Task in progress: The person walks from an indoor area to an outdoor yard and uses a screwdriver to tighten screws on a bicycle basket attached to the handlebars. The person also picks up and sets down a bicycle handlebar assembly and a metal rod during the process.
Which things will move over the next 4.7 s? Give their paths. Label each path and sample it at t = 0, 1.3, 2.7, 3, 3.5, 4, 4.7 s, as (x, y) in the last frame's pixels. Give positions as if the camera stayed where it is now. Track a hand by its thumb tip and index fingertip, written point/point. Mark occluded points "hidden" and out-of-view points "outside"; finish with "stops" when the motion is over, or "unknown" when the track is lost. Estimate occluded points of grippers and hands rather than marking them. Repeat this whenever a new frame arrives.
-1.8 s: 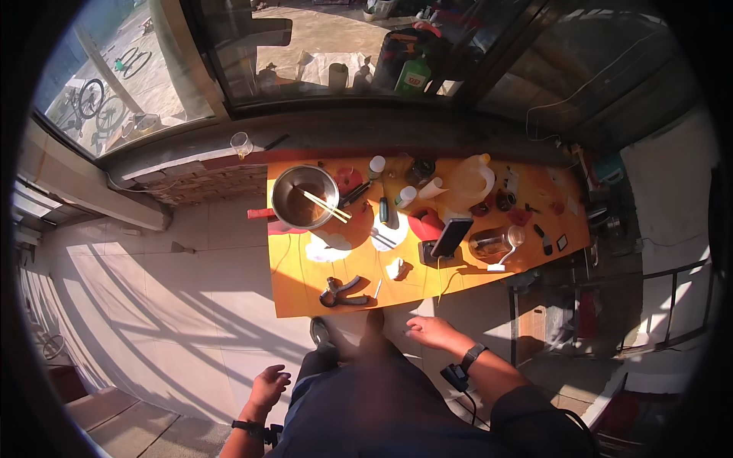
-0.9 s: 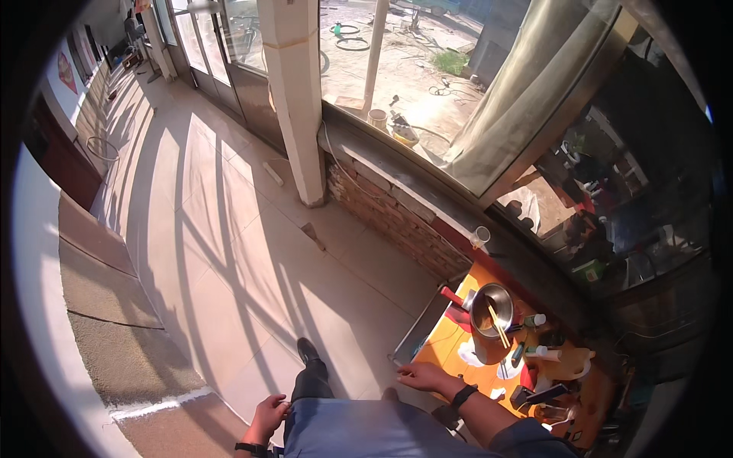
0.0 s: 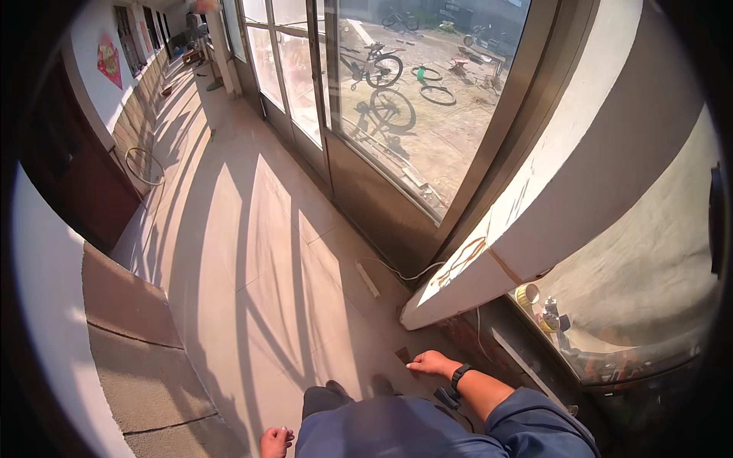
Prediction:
metal-framed screen door: (298, 63) (298, 63) (399, 38) (421, 50) (452, 92) (449, 114) (406, 126)
left hand: (288, 433)/(290, 435) (206, 164)/(206, 172) (284, 93)/(285, 98) (292, 94)/(292, 99) (310, 92)/(308, 97) (321, 86)/(320, 89) (342, 81)/(340, 85)
right hand: (407, 366)/(413, 368) (279, 48)/(285, 46) (380, 29)/(388, 30) (406, 40)/(414, 41) (417, 86)/(425, 90) (424, 111)/(422, 115) (395, 115)/(392, 128)

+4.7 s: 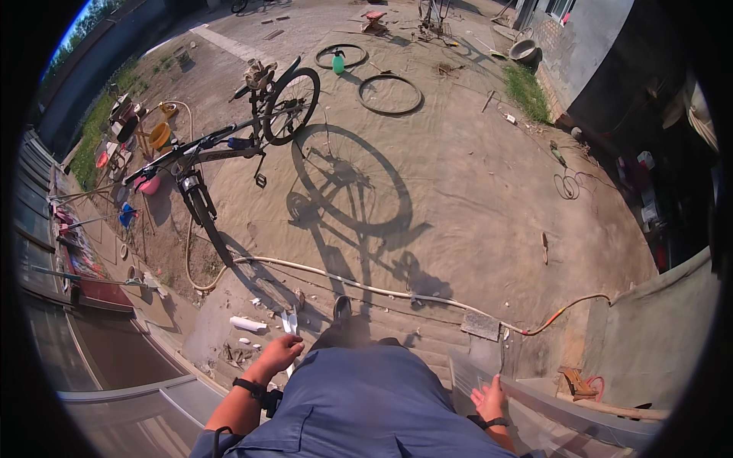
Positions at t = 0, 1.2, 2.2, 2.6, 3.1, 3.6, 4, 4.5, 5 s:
metal-framed screen door: (550, 426) hidden hidden hidden hidden hidden hidden hidden (497, 70)
left hand: (302, 345)/(299, 341) (349, 177)/(347, 181) (412, 73)/(409, 77) (420, 60)/(417, 65) (417, 38)/(415, 41) (402, 22)/(400, 26) (385, 10)/(383, 13) (384, 1)/(382, 4) (390, 0)/(389, 2)
right hand: (497, 374)/(490, 382) (500, 218)/(501, 223) (501, 107)/(501, 113) (488, 63)/(489, 67) (459, 44)/(460, 48) (440, 26)/(440, 30) (420, 14)/(421, 18) (412, 5)/(412, 7) (409, 0)/(408, 2)

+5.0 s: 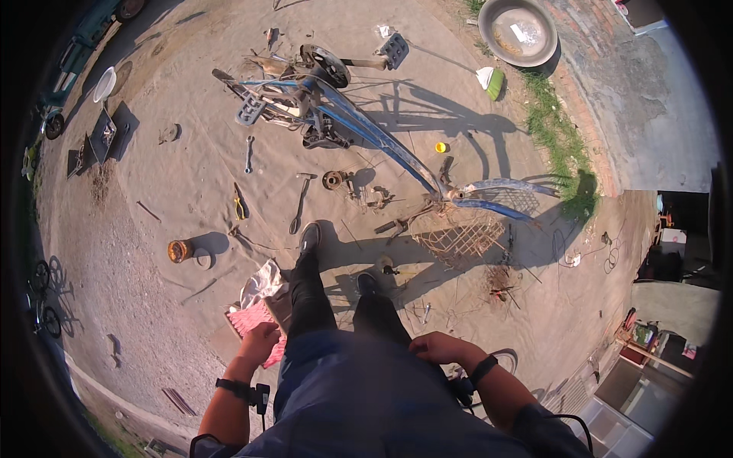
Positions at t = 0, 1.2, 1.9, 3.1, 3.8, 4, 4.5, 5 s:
wooden stool with red woven seat: (259, 329) (296, 326) (329, 346) (335, 310) stops
small yellow spray bottle: (387, 266) (387, 266) (387, 266) (387, 266) (443, 299) (457, 322) (419, 359) (425, 356)
left hand: (277, 335)/(274, 330) (270, 313)/(266, 309) (276, 309)/(271, 306) (274, 285)/(271, 282) (276, 236)/(276, 233) (290, 209)/(290, 207) (310, 212)/(306, 209) (302, 210)/(297, 206)
right hand: (415, 359)/(410, 357) (377, 279)/(377, 279) (394, 278)/(393, 277) (393, 280)/(392, 276) (452, 312)/(456, 308) (459, 339)/(465, 337) (421, 367)/(426, 369) (425, 363)/(427, 366)

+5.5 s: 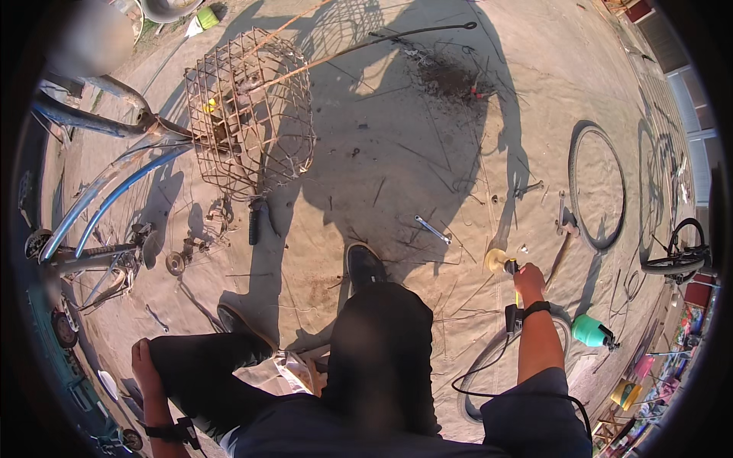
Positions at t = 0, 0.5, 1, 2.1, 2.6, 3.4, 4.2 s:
left hand: (141, 342)/(147, 340) (149, 345)/(153, 342) (149, 355)/(150, 349) (154, 379)/(146, 366) (152, 380)/(147, 369) unknown
right hand: (519, 274)/(521, 272) (508, 228)/(517, 220) (366, 183)/(384, 137) (246, 159)/(236, 134) stops

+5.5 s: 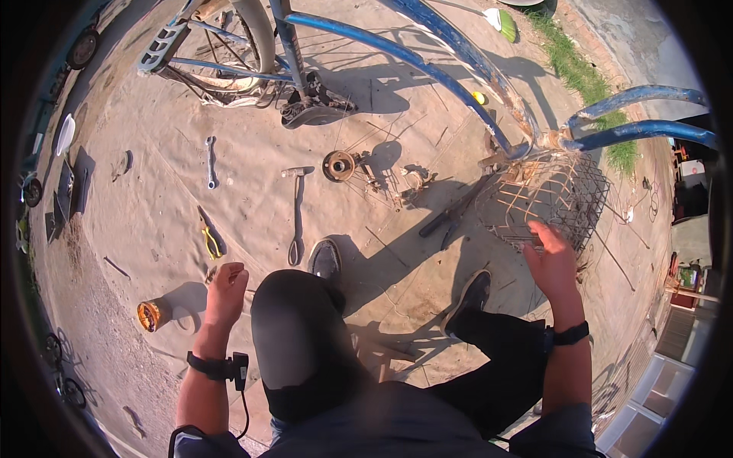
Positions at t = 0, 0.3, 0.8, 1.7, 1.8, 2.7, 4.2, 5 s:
metal-handled hammer: (297, 213) (297, 213) (297, 213) (297, 213) (297, 213) (300, 206) (269, 194) (302, 143)
left hand: (243, 273)/(241, 267) (265, 285)/(260, 277) (283, 285)/(276, 273) (263, 268)/(253, 257) (278, 269)/(270, 259) (300, 262)/(295, 258) (276, 249)/(267, 251) (306, 194)/(298, 198)
right hand: (525, 244)/(532, 221) (477, 275)/(479, 251) (444, 290)/(443, 268) (423, 287)/(423, 269) (423, 288)/(423, 270) (434, 292)/(434, 274) (481, 321)/(485, 296) (480, 318)/(483, 294)

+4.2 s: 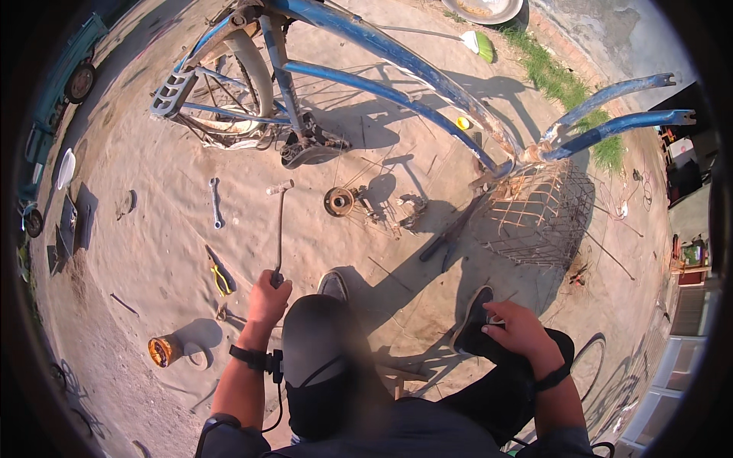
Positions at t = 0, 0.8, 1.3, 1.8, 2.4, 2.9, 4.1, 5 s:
metal-handled hammer: (281, 229) (304, 183) (300, 181) (284, 297) (299, 347) stops
left hand: (288, 280)/(280, 283) (312, 228)/(304, 233) (305, 230)/(299, 235) (292, 342)/(282, 342) (305, 369)/(293, 367) (298, 370)/(288, 369) (300, 370)/(285, 355) (297, 373)/(287, 360)
right hand: (486, 331)/(487, 308) (485, 329)/(486, 307) (483, 328)/(484, 305) (478, 324)/(479, 301) (479, 323)/(479, 304) (482, 324)/(482, 306) (551, 308)/(552, 296) (551, 306)/(552, 295)

